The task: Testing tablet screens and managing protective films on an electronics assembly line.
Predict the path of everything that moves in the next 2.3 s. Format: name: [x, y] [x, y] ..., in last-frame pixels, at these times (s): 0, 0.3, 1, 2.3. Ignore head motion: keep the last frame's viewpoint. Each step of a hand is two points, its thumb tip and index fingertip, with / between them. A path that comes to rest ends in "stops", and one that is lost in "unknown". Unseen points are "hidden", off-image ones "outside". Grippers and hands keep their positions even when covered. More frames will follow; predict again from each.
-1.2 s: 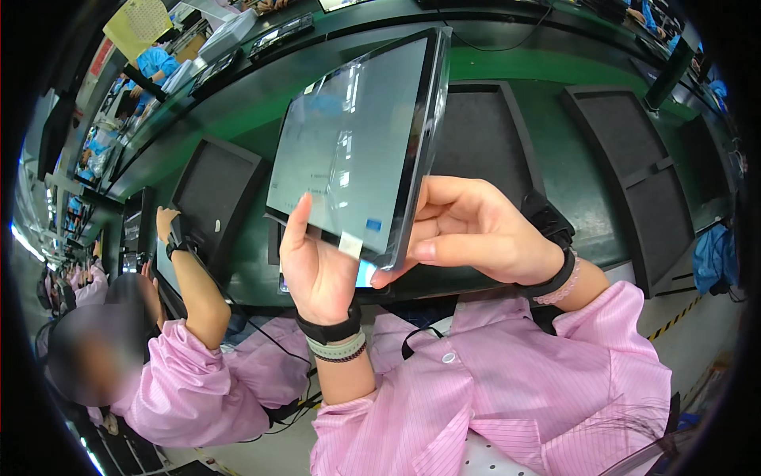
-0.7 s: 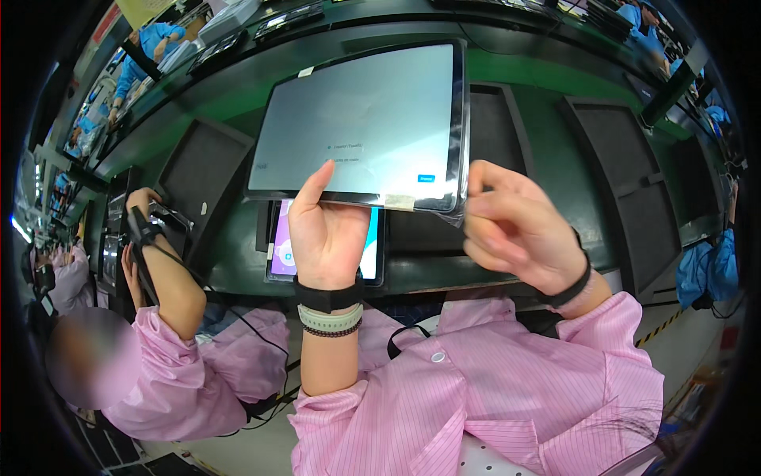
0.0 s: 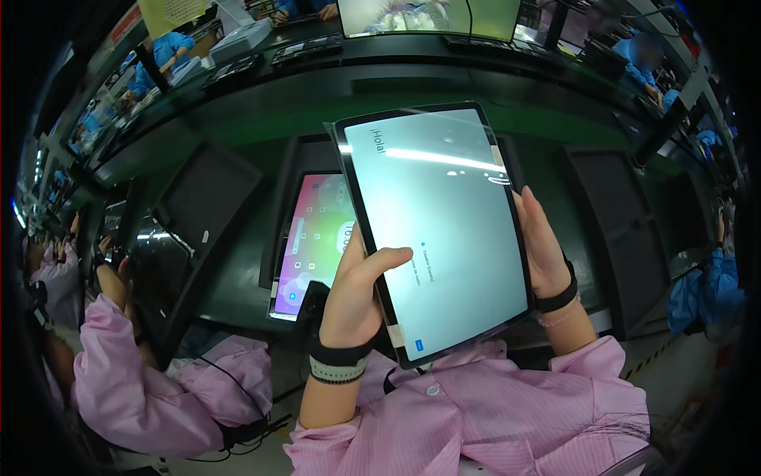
tablet with white setup screen: [438, 228] [475, 237] [467, 234] [467, 234]
left hand: [409, 258]/[398, 216] [438, 314]/[399, 253] [358, 420]/[374, 370] [230, 304]/[236, 280]
right hand: [523, 186]/[478, 188] [524, 205]/[502, 209] [519, 195]/[529, 167] [493, 187]/[485, 163]

